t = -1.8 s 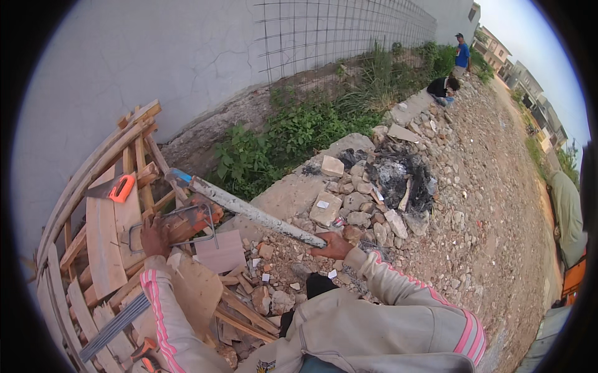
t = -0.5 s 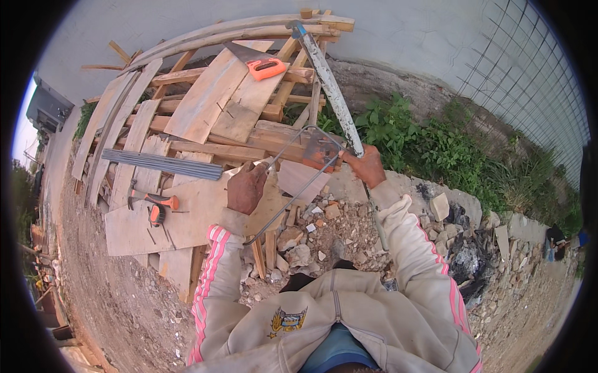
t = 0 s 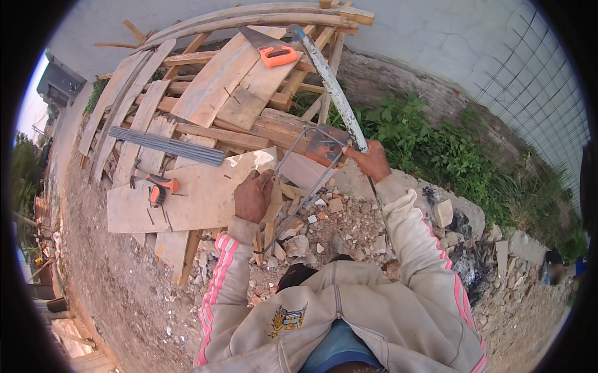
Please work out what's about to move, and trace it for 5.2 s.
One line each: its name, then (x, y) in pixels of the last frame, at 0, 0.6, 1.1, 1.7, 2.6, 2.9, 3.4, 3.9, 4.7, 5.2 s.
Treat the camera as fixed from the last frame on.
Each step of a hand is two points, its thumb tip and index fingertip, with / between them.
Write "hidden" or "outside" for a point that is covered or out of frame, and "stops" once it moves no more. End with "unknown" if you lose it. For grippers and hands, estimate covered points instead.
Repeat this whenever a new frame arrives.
long white rebar bending lever with blue hook: (359, 140) (360, 136) (359, 138) (357, 139) (406, 152) (422, 175) (424, 152) (418, 147) (405, 213) (388, 243)
bent rectangular rebar stirrup: (299, 185) (303, 184) (299, 180) (286, 183) (290, 184) (288, 186) (288, 187) (286, 186) (287, 188) (289, 182)
left hand: (271, 181)/(271, 172) (274, 184)/(272, 177) (293, 182)/(278, 166) (314, 182)/(290, 147) (317, 184)/(291, 146) (318, 184)/(291, 146) (318, 182)/(290, 146) (314, 185)/(289, 146) (318, 183)/(291, 147) (319, 178)/(296, 144)
right hand: (345, 150)/(351, 152) (344, 145)/(352, 150) (346, 148)/(352, 152) (344, 153)/(354, 159) (409, 185)/(416, 186) (439, 190)/(444, 186) (443, 153)/(444, 144) (436, 143)/(438, 135) (417, 233)/(424, 231) (386, 259)/(396, 257)

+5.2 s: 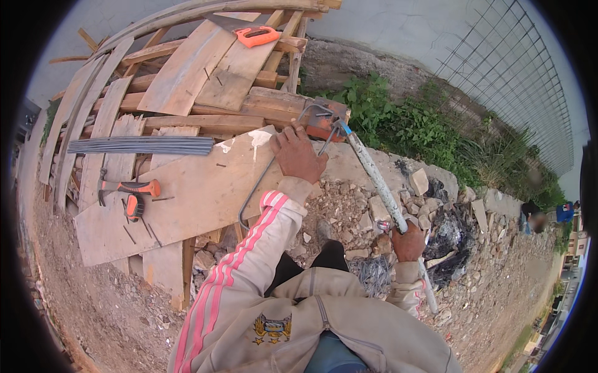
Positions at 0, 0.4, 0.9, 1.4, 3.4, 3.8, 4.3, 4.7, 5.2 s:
long white rebar bending lever with blue hook: (394, 210) (394, 215) (386, 220) (363, 234) (343, 286) (316, 333) hidden hidden hidden
bent rectangular rebar stirrup: (290, 163) (296, 158) (292, 159) (301, 156) (298, 137) (365, 264) hidden hidden hidden
left hand: (321, 154)/(294, 121) (329, 151)/(298, 119) (323, 153)/(296, 121) (332, 152)/(302, 119) (339, 129)/(310, 106) (387, 265)/(376, 233) (389, 290)/(381, 266) (332, 221)/(323, 209) (216, 137)/(207, 139)
right hand: (397, 226)/(404, 222) (397, 257)/(405, 253) (403, 300)/(408, 304) (355, 314)/(356, 324) (317, 332)/(323, 332) (291, 348)/(289, 353) unknown

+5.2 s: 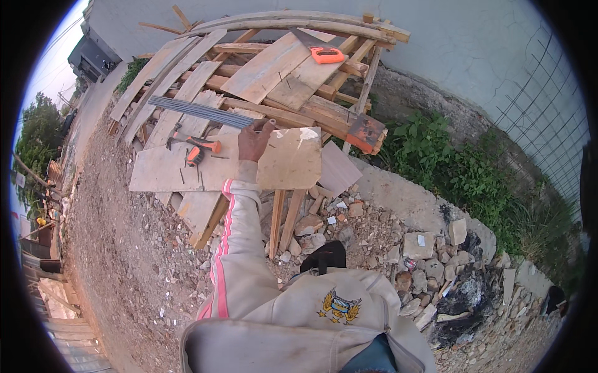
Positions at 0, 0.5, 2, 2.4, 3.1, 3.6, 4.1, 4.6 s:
long white rebar bending lever with blue hook: hidden hidden hidden hidden hidden hidden (489, 174) (485, 152)
thin steel rebar rod: hidden hidden (297, 80) (316, 93) (320, 93) (315, 100) (307, 96) (317, 95)
left hand: (274, 123)/(268, 124) (231, 121)/(218, 126) (319, 91)/(313, 98) (331, 98)/(322, 104) (337, 97)/(333, 107) (332, 108)/(323, 113) (326, 103)/(321, 112) (333, 105)/(323, 106)

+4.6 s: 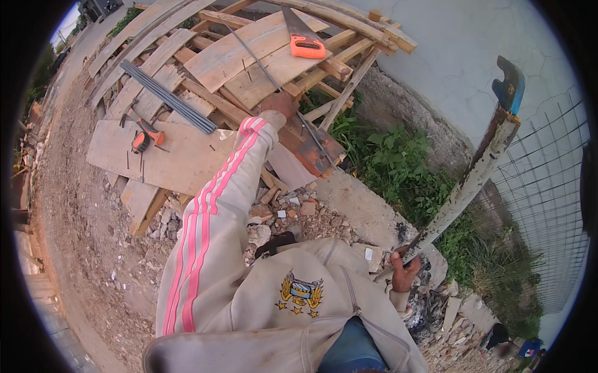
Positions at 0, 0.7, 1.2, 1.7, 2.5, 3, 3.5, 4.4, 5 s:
long white rebar bending lever with blue hook: (453, 207) (408, 198) (409, 183) (405, 163) (404, 184) (391, 244) (392, 247) (354, 273) (308, 276)
thin steel rebar rod: (281, 91) (287, 101) (284, 99) (282, 97) (283, 93) (288, 89) (283, 87) (287, 88) (297, 88)
left hand: (296, 106)/(285, 104) (297, 108)/(285, 110) (295, 109)/(284, 109) (292, 110)/(282, 110) (295, 105)/(285, 104) (306, 103)/(296, 102) (300, 99)/(290, 99) (315, 102)/(311, 94) (324, 122)/(327, 115)
right hand: (395, 255)/(399, 253) (415, 239)/(420, 235) (429, 195)/(433, 185) (428, 169)/(430, 160) (425, 200)/(428, 193) (388, 269)/(401, 266) (409, 308)/(420, 307) (338, 351)/(345, 354) (247, 338)/(251, 347)

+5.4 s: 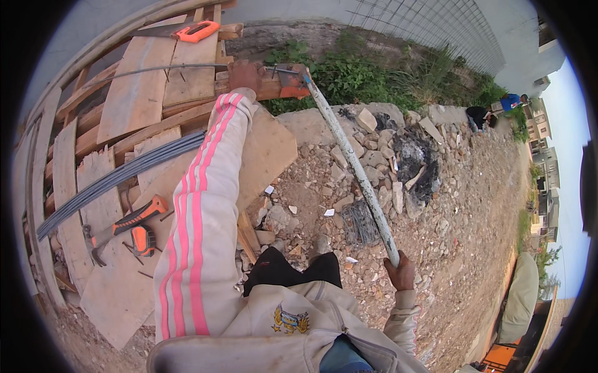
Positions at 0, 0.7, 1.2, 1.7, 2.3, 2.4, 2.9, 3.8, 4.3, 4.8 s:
long white rebar bending lever with blue hook: (360, 173) (368, 182) (357, 193) (320, 202) (345, 177) (351, 174) (483, 157) (373, 67) (351, 67) (344, 54)
thin steel rebar rod: (217, 65) (217, 64) (215, 63) (219, 63) (220, 67) (220, 67) (226, 7) (293, 76) (287, 79) (288, 73)
left hand: (263, 70)/(259, 67) (264, 68)/(258, 68) (267, 66)/(261, 66) (262, 68)/(258, 65) (262, 70)/(260, 68) (261, 70)/(259, 68) outside (193, 39)/(226, 42) (218, 61)/(233, 58) (185, 84)/(170, 90)
right hand: (386, 259)/(394, 257) (388, 267)/(392, 268) (363, 283)/(367, 288) (317, 303)/(325, 302) (353, 275)/(355, 274) (356, 274)/(360, 273) (404, 243)/(407, 245) (382, 113)/(382, 107) (377, 110)/(378, 109) (373, 84)/(376, 80)

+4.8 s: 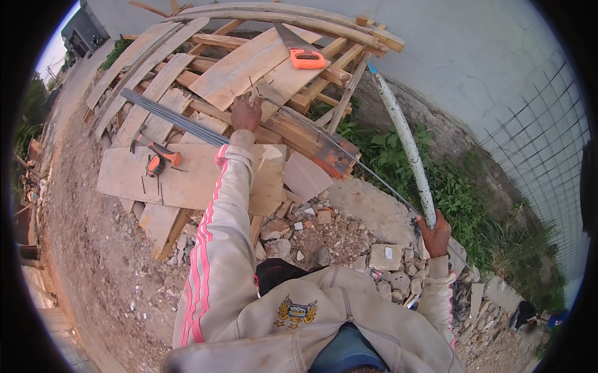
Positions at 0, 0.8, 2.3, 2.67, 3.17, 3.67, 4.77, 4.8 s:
long white rebar bending lever with blue hook: (417, 166) (397, 159) (403, 173) (409, 176) (430, 212) (428, 192) (423, 197) (423, 201)
thin steel rebar rod: (338, 147) (335, 149) (340, 155) (343, 156) (353, 173) stops
left hand: (259, 98)/(251, 94) (280, 112)/(259, 102) (292, 105)/(272, 93) (303, 108)/(275, 91) (307, 119)/(275, 93) (304, 123)/(273, 93) (308, 120)/(275, 91) (308, 120)/(275, 91)
right hand: (419, 218)/(429, 216) (407, 218)/(418, 216) (400, 229)/(409, 231) (408, 235)/(416, 234) (452, 244)/(460, 241) (459, 202)/(463, 193) (459, 209)/(462, 202) (458, 216)/(462, 210)

